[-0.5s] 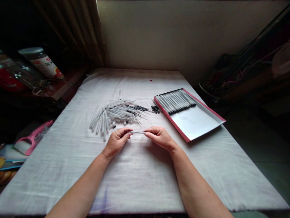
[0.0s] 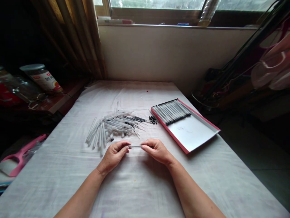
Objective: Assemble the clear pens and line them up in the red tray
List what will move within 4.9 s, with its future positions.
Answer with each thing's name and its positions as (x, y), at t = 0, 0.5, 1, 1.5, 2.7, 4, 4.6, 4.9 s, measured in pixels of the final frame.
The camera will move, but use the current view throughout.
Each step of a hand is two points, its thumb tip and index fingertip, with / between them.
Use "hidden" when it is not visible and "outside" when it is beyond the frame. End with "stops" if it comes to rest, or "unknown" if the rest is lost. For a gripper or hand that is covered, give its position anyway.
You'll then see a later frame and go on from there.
clear pen with black end: (137, 146) (168, 111) (162, 112) hidden hidden hidden hidden hidden
clear pen barrel: hidden hidden hidden hidden (126, 128) (123, 140) (125, 140) (128, 144)
thin black ink refill: hidden hidden hidden hidden hidden (142, 130) (139, 138) (138, 142)
left hand: (129, 147)/(131, 145) (128, 143)/(128, 136) (128, 143)/(129, 137) (128, 143)/(129, 138) (121, 139)/(121, 131) (123, 142)/(126, 136) (124, 143)/(128, 138) (127, 145)/(131, 141)
right hand: (141, 147)/(138, 148) (169, 113)/(168, 113) (164, 113)/(163, 113) (143, 118)/(141, 117) (131, 132)/(130, 132) (153, 134)/(151, 133) (153, 138)/(153, 138) (150, 141)/(149, 140)

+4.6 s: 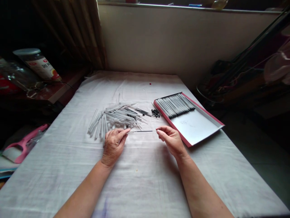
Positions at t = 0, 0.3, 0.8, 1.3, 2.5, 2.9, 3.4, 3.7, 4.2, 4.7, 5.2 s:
clear pen barrel: (127, 131) (130, 136) (125, 130) (129, 131) (137, 137) stops
small black end plug: hidden hidden hidden (148, 113) (142, 137) stops
left hand: (126, 135)/(130, 130) (129, 137)/(133, 133) (124, 134)/(126, 129) (127, 136)/(130, 130) (133, 141)/(136, 136) stops
right hand: (156, 131)/(156, 131) (153, 133)/(152, 133) (147, 116)/(143, 114) (146, 116)/(144, 113) (143, 139)/(139, 137) (143, 138)/(142, 144) (143, 140)/(141, 140) (144, 138)/(143, 142) (144, 140)/(142, 138) (143, 140)/(142, 139) (144, 140)/(143, 141)

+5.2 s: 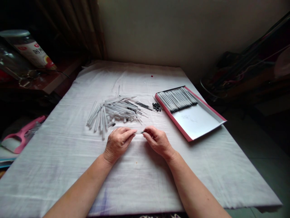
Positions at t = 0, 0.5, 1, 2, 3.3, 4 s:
clear pen barrel: (138, 133) (138, 133) (136, 131) (137, 129) (143, 129) (142, 130)
small black end plug: (143, 132) (143, 132) (146, 130) (149, 128) hidden hidden
translucent pen cap: hidden hidden hidden hidden (111, 119) (126, 126)
left hand: (134, 135)/(137, 130) (134, 135)/(137, 131) (133, 134)/(132, 129) (129, 132)/(128, 133) (111, 121)/(110, 119) (128, 128)/(124, 126)
right hand: (144, 134)/(143, 134) (144, 134)/(143, 133) (147, 132)/(146, 131) (150, 129)/(150, 129) (147, 132)/(143, 130) (147, 133)/(143, 130)

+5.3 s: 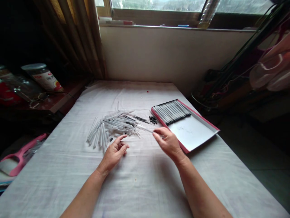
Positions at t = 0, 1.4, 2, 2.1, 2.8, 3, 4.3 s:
clear pen barrel: hidden hidden (132, 125) (129, 128) (123, 142) (122, 140) (125, 141)
thin black ink refill: hidden hidden hidden hidden (142, 122) (142, 120) (137, 138)
left hand: (128, 145)/(127, 136) (126, 143)/(126, 149) (120, 138)/(123, 138) (120, 138)/(119, 132) (124, 144)/(126, 140) stops
right hand: (154, 133)/(152, 133) (139, 125)/(137, 124) (137, 125)/(135, 124) (137, 129)/(135, 128) (148, 124)/(146, 124) (148, 122)/(147, 121) (147, 137)/(143, 137)

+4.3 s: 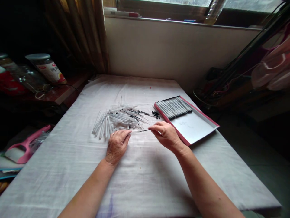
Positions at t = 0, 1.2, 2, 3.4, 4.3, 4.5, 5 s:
clear pen barrel: (130, 133) (131, 129) (137, 136) (141, 138) stops
small black end plug: hidden hidden (146, 135) (147, 137) (152, 134) stops
left hand: (129, 135)/(131, 131) (127, 133)/(129, 128) (135, 140)/(138, 135) (136, 140)/(139, 136) (134, 138)/(133, 139) (133, 138)/(133, 139) (134, 139)/(133, 136)
right hand: (151, 130)/(147, 130) (138, 130)/(137, 130) (148, 137)/(145, 136) (148, 138)/(148, 139) (154, 133)/(152, 137) (153, 135)/(151, 135) (153, 133)/(152, 136)

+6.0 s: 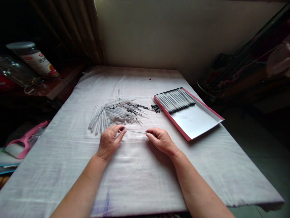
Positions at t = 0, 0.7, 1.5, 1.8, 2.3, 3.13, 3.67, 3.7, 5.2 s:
clear pen barrel: (139, 132) (140, 132) (138, 132) (138, 131) (139, 133) (137, 131) (176, 97) (175, 98) hidden
translucent pen cap: hidden (113, 128) (123, 128) (124, 128) (128, 131) (127, 129) hidden hidden hidden
left hand: (125, 131)/(125, 129) (114, 128)/(113, 127) (126, 127)/(124, 125) (127, 128)/(125, 125) (131, 132)/(129, 130) (130, 129)/(128, 125) (127, 126)/(128, 133) (127, 126)/(128, 133) (126, 126)/(129, 131)
right hand: (146, 134)/(144, 134) (147, 134)/(144, 134) (147, 134)/(144, 134) (146, 134)/(142, 133) (146, 135)/(142, 134) (145, 133)/(141, 133) (177, 99)/(178, 99) (176, 99)/(177, 99) (139, 108)/(138, 108)

